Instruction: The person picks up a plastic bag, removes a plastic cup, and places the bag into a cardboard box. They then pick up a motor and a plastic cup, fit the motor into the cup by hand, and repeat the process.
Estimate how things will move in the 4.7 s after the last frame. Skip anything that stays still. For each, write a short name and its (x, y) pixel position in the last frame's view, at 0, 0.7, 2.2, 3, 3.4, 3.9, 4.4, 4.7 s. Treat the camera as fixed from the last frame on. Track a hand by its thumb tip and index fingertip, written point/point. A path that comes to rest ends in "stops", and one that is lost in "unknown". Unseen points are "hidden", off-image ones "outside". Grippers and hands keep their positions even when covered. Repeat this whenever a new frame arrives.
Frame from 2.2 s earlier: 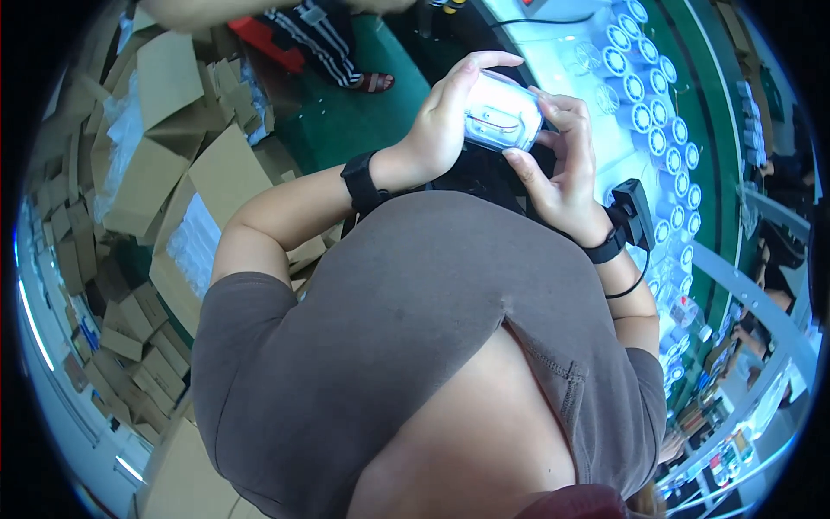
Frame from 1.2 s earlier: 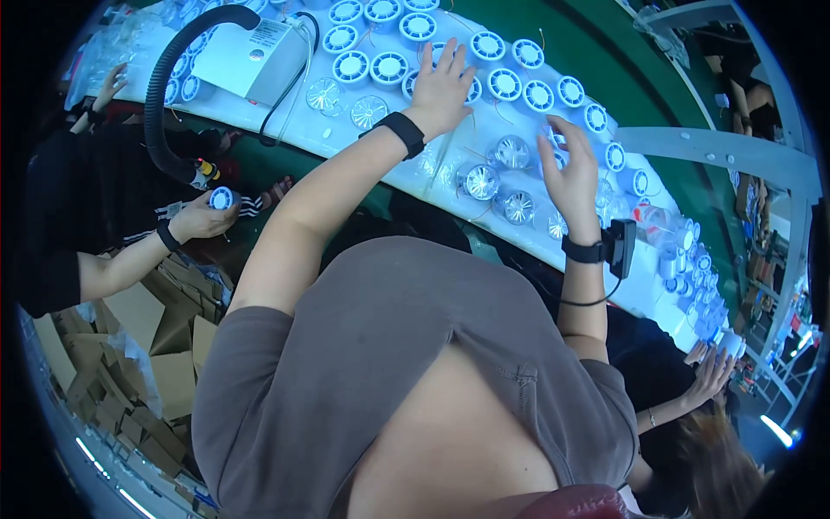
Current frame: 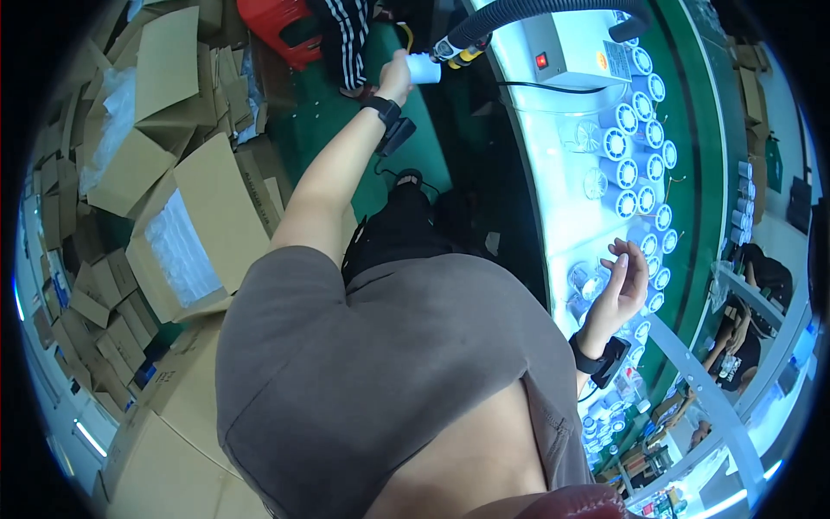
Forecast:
white motor with wire: (421, 69) (396, 85) (325, 196) (348, 153) (441, 147) (511, 209) (538, 243) (551, 255)
clear plastic cup: (594, 183) (594, 183) (428, 74) (438, 126) (496, 215) (537, 250) (558, 272) (559, 259)
left hand: (400, 57)/(411, 66) (396, 73)/(386, 60) (298, 183)/(312, 181) (340, 136)/(337, 133) (457, 148)/(438, 118) (523, 207)/(521, 179) (548, 225)/(551, 209) (551, 231)/(561, 220)
right hand: (623, 257)/(627, 243) (576, 183)/(611, 186) (437, 69)/(415, 75) (462, 101)/(437, 103) (531, 210)/(512, 186) (544, 264)/(555, 223) (575, 282)/(574, 246) (584, 267)/(570, 238)

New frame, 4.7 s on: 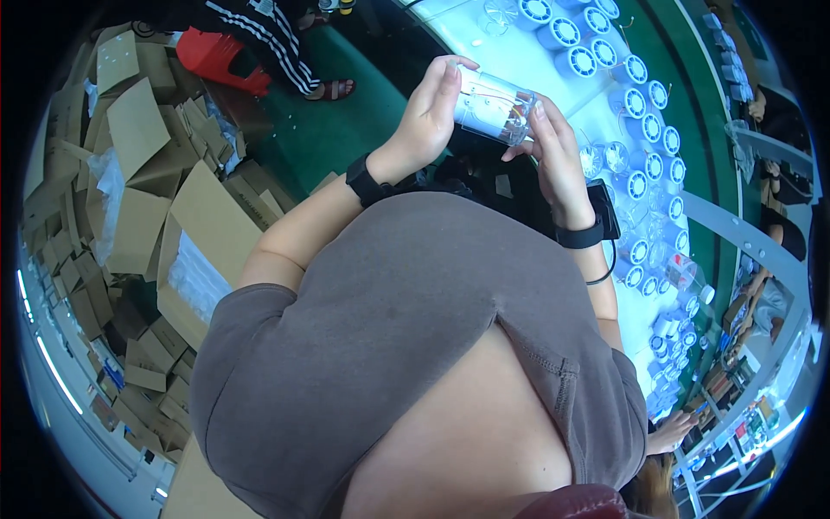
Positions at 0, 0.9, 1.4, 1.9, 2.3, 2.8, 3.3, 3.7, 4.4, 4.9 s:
white motor with wire: (482, 104) (480, 96) (479, 94) (500, 112) (595, 110) (602, 115) (602, 115) hidden hidden hidden
clear plastic cup: (501, 110) (488, 100) (486, 97) (506, 115) (598, 113) (603, 114) (603, 114) hidden hidden hidden
white motor with wire: (577, 62) (577, 62) (577, 62) (577, 62) (577, 62) (572, 65) (563, 64) (347, 62) (344, 51) (323, 82)
left hand: (458, 73)/(477, 69) (440, 69)/(483, 57) (434, 69)/(481, 58) (469, 81)/(510, 83) (561, 83)/(562, 69) (578, 81)/(587, 52) (566, 49)/(559, 33) (335, 65)/(354, 56) (356, 48)/(335, 26) (300, 71)/(319, 68)
right hand: (533, 106)/(512, 94) (522, 103)/(508, 82) (512, 103)/(507, 79) (528, 121)/(518, 104) (594, 118)/(611, 103) (615, 122)/(633, 107) (648, 133)/(664, 118) (601, 89)/(608, 66) (514, 55)/(526, 36) (491, 30)/(525, 10)

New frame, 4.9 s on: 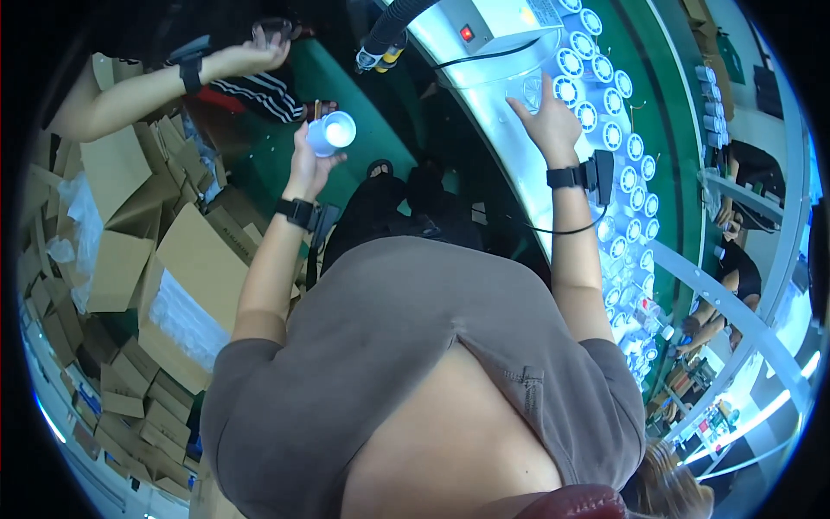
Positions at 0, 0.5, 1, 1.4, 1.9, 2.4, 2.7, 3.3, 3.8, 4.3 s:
white motor with wire: (331, 134) (339, 181) (306, 214) (299, 221) (284, 241) (307, 169) (347, 160) (383, 177) (406, 182) (416, 174)
clear plastic cup: (527, 93) (478, 138) (441, 122) (367, 87) (358, 89) (392, 137) (415, 159) (431, 171) (443, 181) (438, 171)
left hand: (308, 121)/(327, 116) (302, 153)/(344, 143) (265, 199)/(298, 183) (266, 216)/(291, 199) (256, 238)/(272, 223) (325, 163)/(294, 149) (365, 158)/(336, 132) (393, 170)/(375, 139) (370, 167)/(388, 133) (358, 148)/(395, 126)
right hand: (515, 102)/(549, 82) (504, 127)/(468, 135) (447, 105)/(419, 118) (378, 73)/(361, 88) (359, 73)/(340, 83) (411, 106)/(392, 104) (422, 146)/(416, 117) (456, 154)/(434, 129) (472, 189)/(443, 137) (458, 185)/(452, 124)

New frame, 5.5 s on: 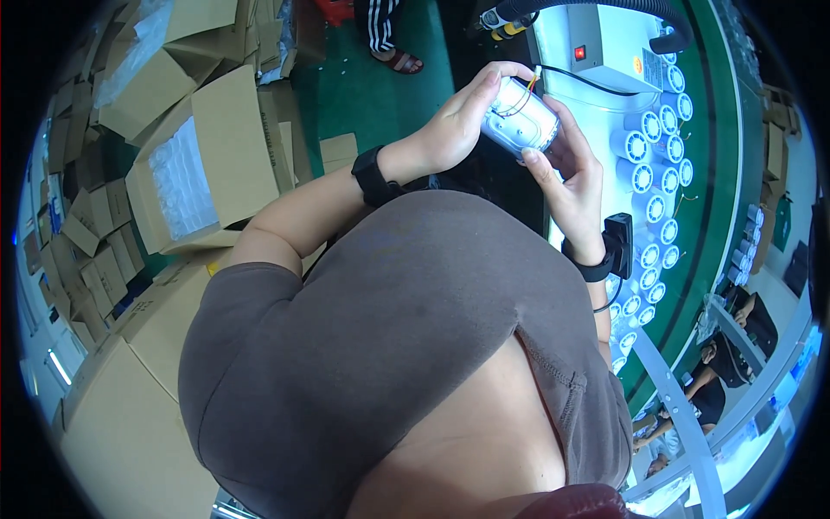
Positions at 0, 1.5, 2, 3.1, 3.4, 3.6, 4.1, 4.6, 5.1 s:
white motor with wire: (517, 117) (607, 235) stops
clear plastic cup: (523, 121) (610, 236) stops
white motor with wire: (637, 175) (630, 177) (594, 158) (445, 43) (454, 52) (451, 50) (428, 88) (521, 178) (501, 188)
clear plastic cup: hidden hidden hidden hidden hidden hidden hidden (571, 332) (588, 335)
left hand: (493, 74)/(531, 77) (622, 184)/(641, 175) (602, 128)/(608, 149) (436, 35)/(453, 44) (460, 40)/(441, 19) (467, 58)/(455, 23) (433, 68)/(445, 78) (541, 162)/(540, 190) (514, 163)/(518, 186)
right hand: (522, 152)/(546, 101) (639, 255)/(654, 248) (663, 268)/(668, 258) (649, 236)/(652, 221) (647, 235)/(650, 223) (642, 238)/(645, 225) (609, 378)/(603, 370) (564, 326)/(576, 342) (602, 356)/(603, 319)

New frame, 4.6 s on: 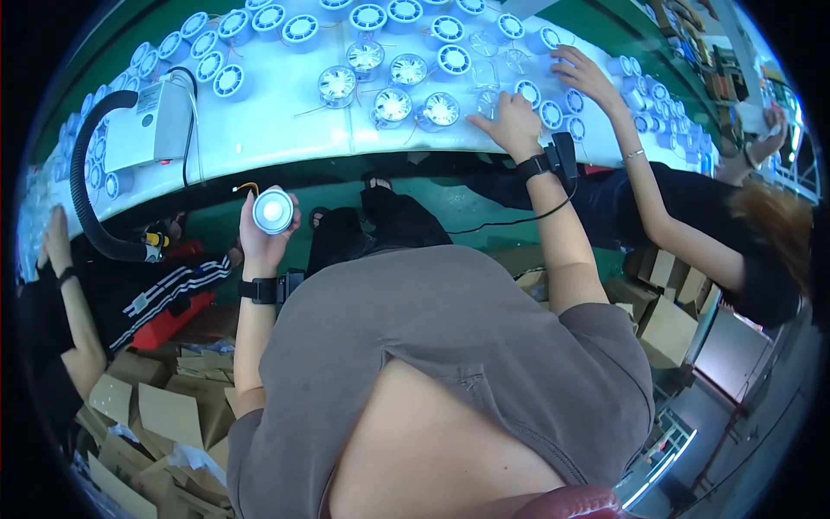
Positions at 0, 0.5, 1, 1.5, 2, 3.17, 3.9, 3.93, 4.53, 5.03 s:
white motor with wire: (272, 211) (293, 219) (277, 345) (266, 370) (254, 369) (211, 286) (195, 317) stops
clear plastic cup: (492, 105) (438, 124) (244, 213) (203, 223) (208, 240) (201, 289) (211, 277) (211, 278) (200, 313) (197, 317)
left hand: (253, 194)/(281, 190) (265, 212)/(288, 203) (255, 351)/(260, 339) (247, 378)/(250, 363) (239, 376)/(240, 366) (191, 287)/(198, 270) (193, 322)/(179, 299) (193, 322)/(179, 300) (171, 328)/(178, 295) (167, 331)/(173, 296)
right hand: (480, 117)/(508, 97) (477, 97)/(412, 105) (238, 203)/(237, 223) (198, 213)/(199, 227) (199, 227)/(198, 241) (212, 299)/(184, 274) (189, 262)/(201, 256) (190, 265)/(201, 258) (204, 315)/(192, 284) (202, 322)/(187, 286)

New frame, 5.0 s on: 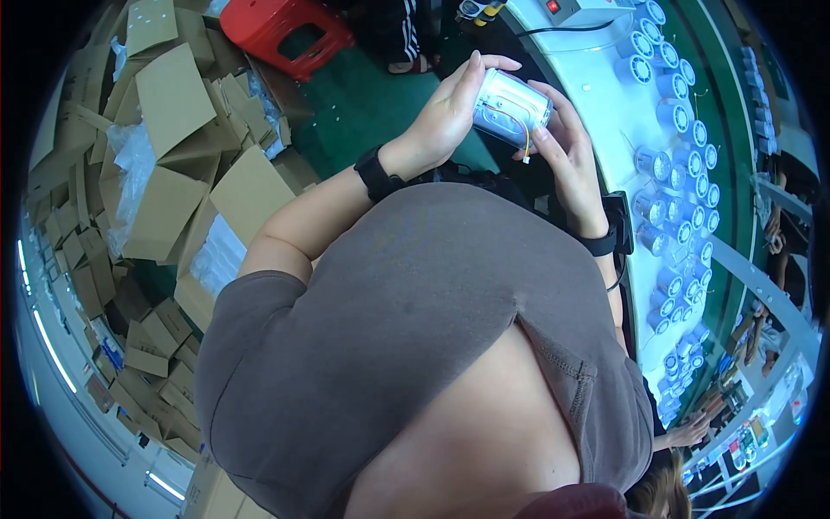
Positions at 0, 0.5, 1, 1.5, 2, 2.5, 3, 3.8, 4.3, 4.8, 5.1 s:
white motor with wire: (508, 106) (512, 110) (543, 121) (656, 137) (652, 131) stops
clear plastic cup: (515, 109) (517, 112) (544, 125) (655, 134) stops
white motor with wire: (674, 115) (674, 115) (674, 115) (674, 115) (674, 107) (545, 68) (441, 41) (418, 50) (399, 58) (452, 110) (454, 122)
clear plastic cup: hidden hidden hidden hidden hidden hidden hidden hidden (668, 280) (688, 275) (630, 188)
left hand: (474, 58)/(515, 66) (483, 62)/(526, 70) (535, 77)/(559, 89) (667, 119)/(672, 95) (671, 125)/(673, 102) (533, 50)/(559, 69) (425, 39)/(440, 41) (401, 41)/(404, 38) (394, 51)/(409, 56) (442, 95)/(464, 96) (440, 90)/(466, 99)
right hand: (535, 126)/(531, 86) (531, 135)/(534, 90) (563, 141)/(571, 111) (645, 136)/(665, 129) (686, 247)/(692, 240) (692, 199)/(690, 188) (663, 164)/(657, 151) (687, 231)/(685, 222) (675, 284)/(673, 285) (682, 267)/(688, 275) (658, 212)/(633, 169)

